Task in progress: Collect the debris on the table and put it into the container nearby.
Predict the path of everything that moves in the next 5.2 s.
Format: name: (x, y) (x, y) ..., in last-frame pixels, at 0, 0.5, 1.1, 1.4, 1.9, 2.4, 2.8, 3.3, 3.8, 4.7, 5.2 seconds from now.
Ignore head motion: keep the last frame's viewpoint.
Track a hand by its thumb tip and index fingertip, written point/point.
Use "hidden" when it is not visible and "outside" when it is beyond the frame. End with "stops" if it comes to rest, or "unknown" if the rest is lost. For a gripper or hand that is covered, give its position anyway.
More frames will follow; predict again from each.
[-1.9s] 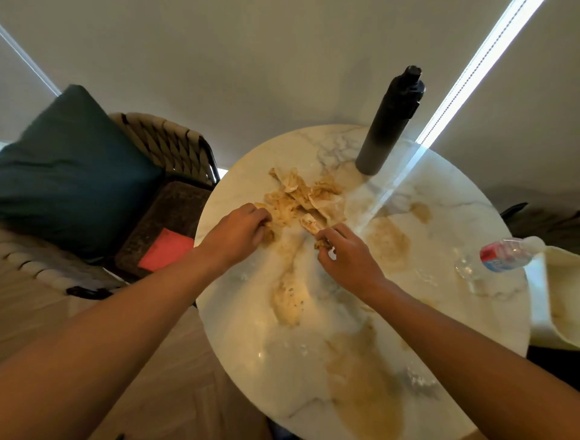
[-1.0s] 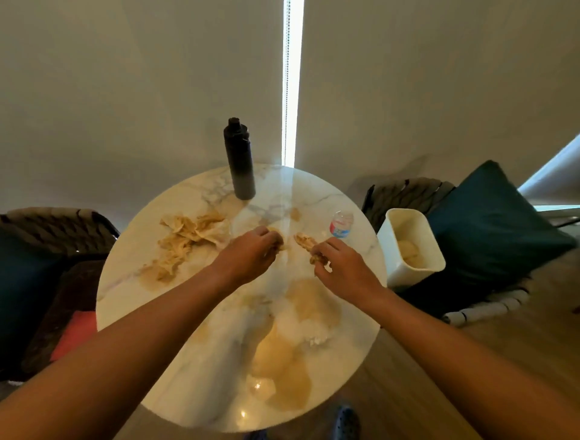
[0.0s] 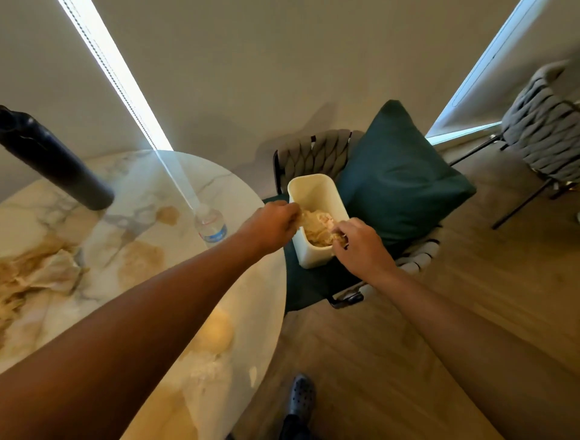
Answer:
small stained tissue wad: (304, 219) (317, 199) (304, 208) (304, 208) hidden hidden hidden hidden hidden hidden hidden
pale thin tissue piece: (54, 271) (54, 271) (54, 271) (54, 271) (54, 271) (54, 271) (54, 271) (54, 271) (54, 271) (38, 268) (41, 271)
left hand: (299, 220)/(299, 215) (319, 194)/(321, 180) (301, 231)/(302, 218) (269, 253)/(270, 238) (133, 300)/(137, 283) outside/(0, 339) outside outside outside outside outside
right hand: (335, 239)/(333, 232) (333, 214)/(331, 199) (312, 227)/(310, 216) (277, 247)/(277, 234) (159, 287)/(159, 275) (39, 329)/(39, 318) (9, 324)/(9, 314) (5, 321)/(5, 311) outside/(2, 325) (31, 299)/(25, 289) (37, 282)/(36, 280)

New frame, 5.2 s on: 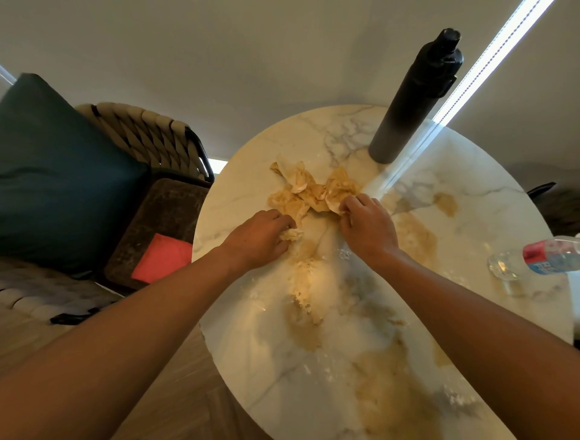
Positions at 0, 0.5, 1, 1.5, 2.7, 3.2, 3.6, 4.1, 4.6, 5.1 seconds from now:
small stained tissue wad: (291, 235) (316, 233) (368, 246) (484, 290) outside outside outside outside hidden hidden
pale thin tissue piece: (340, 201) (357, 229) (390, 266) (496, 313) outside outside outside stops
left hand: (288, 242)/(292, 225) (313, 243)/(319, 224) (375, 262)/(379, 241) (521, 317)/(519, 290) outside outside outside (501, 305)/(497, 281) (357, 266)/(355, 245) (319, 225)/(319, 206)
right hand: (348, 213)/(344, 209) (378, 246)/(373, 243) (444, 281)/(437, 280) outside outside outside outside (549, 317)/(548, 297) (418, 273)/(420, 256) (358, 231)/(360, 213)

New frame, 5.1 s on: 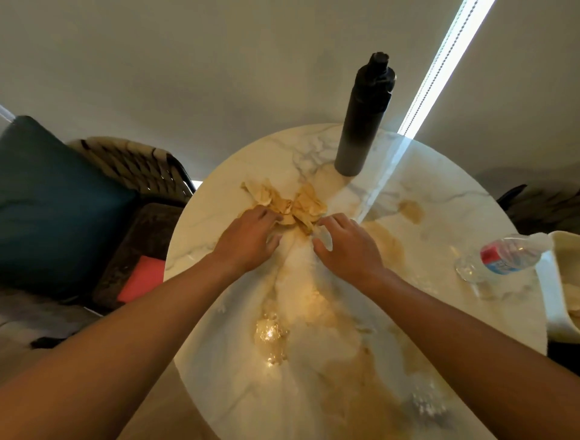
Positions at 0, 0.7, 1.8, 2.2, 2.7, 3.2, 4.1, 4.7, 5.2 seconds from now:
large stained tissue bunch: (290, 205) (298, 207) (355, 233) (436, 261) (567, 310) outside (577, 295) stops
left hand: (279, 236)/(279, 219) (283, 212)/(287, 206) (332, 223)/(343, 215) (444, 261)/(452, 252) outside outside outside outside (451, 310)/(448, 284)
right hand: (315, 240)/(319, 224) (305, 219)/(306, 213) (387, 267)/(386, 257) (484, 305)/(487, 294) outside outside outside outside (504, 317)/(500, 284)

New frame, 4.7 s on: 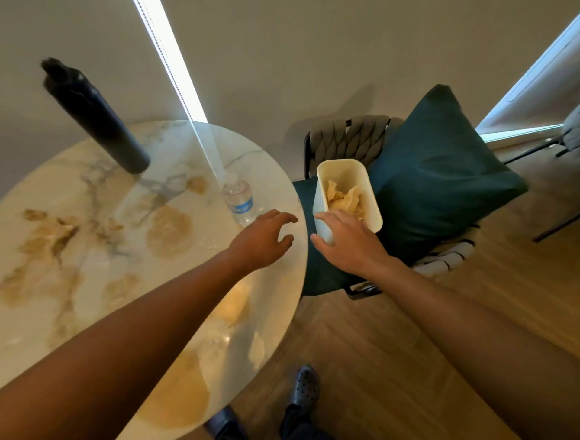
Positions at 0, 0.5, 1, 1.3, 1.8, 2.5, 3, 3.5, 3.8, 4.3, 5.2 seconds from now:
tiny brown tissue scrap: (34, 215) (34, 215) (34, 215) (34, 215) (34, 215) (37, 219) (63, 232) (157, 238) (225, 243) (318, 219) (337, 189)
flat soggy tissue piece: (51, 239) (51, 239) (51, 239) (51, 239) (51, 239) (42, 238) (92, 234) (181, 245) (243, 248) (339, 222) (350, 209)
left hand: (295, 234)/(296, 215) (171, 260)/(174, 239) (37, 287)/(41, 267) (4, 275)/(8, 255) (8, 238)/(16, 220) (16, 223)/(29, 215) (50, 237)/(61, 229) (147, 242)/(156, 235) (214, 244)/(222, 239) (314, 220)/(316, 215) (340, 188)/(340, 180)
right hand: (311, 233)/(317, 210) (192, 250)/(197, 225) (74, 268)/(79, 244) (36, 264)/(43, 242) (26, 251)/(13, 231) (38, 237)/(37, 235) (92, 236)/(83, 232) (187, 248)/(181, 243) (248, 250)/(243, 246) (347, 218)/(341, 208) (350, 208)/(348, 198)

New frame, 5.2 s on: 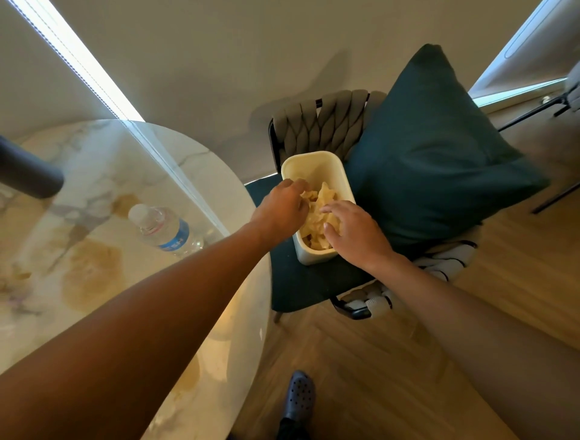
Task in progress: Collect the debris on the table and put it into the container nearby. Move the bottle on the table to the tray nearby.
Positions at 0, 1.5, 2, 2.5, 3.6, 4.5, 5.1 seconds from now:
clear plastic water bottle: (168, 231) (168, 231) (177, 227) (149, 238) outside outside outside
flat soggy tissue piece: (324, 223) (304, 241) (304, 241) (304, 241) hidden hidden hidden
left hand: (309, 196)/(309, 184) (155, 255)/(123, 221) (175, 240)/(147, 209) (138, 256)/(105, 223) outside outside outside
right hand: (323, 222)/(321, 208) (173, 261)/(198, 218) (169, 259)/(184, 230) (146, 275)/(160, 243) outside outside outside

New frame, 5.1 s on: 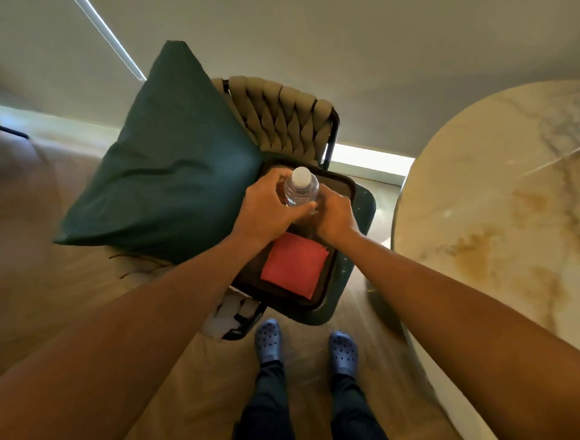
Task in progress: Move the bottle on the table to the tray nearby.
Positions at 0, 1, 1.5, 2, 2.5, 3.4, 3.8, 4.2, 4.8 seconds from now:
clear plastic water bottle: (301, 190) (285, 194) (284, 193) (284, 202) (284, 202) (284, 202) (284, 202) hidden hidden
left hand: (313, 207)/(295, 174) (291, 200)/(280, 180) (290, 198)/(279, 179) (294, 196)/(272, 164) (311, 152)/(290, 124) (576, 138)/(543, 56) outside outside outside
right hand: (291, 214)/(302, 189) (282, 204)/(286, 194) (285, 204)/(288, 194) (289, 205)/(298, 186) (302, 181)/(318, 159) (544, 201)/outside outside outside outside

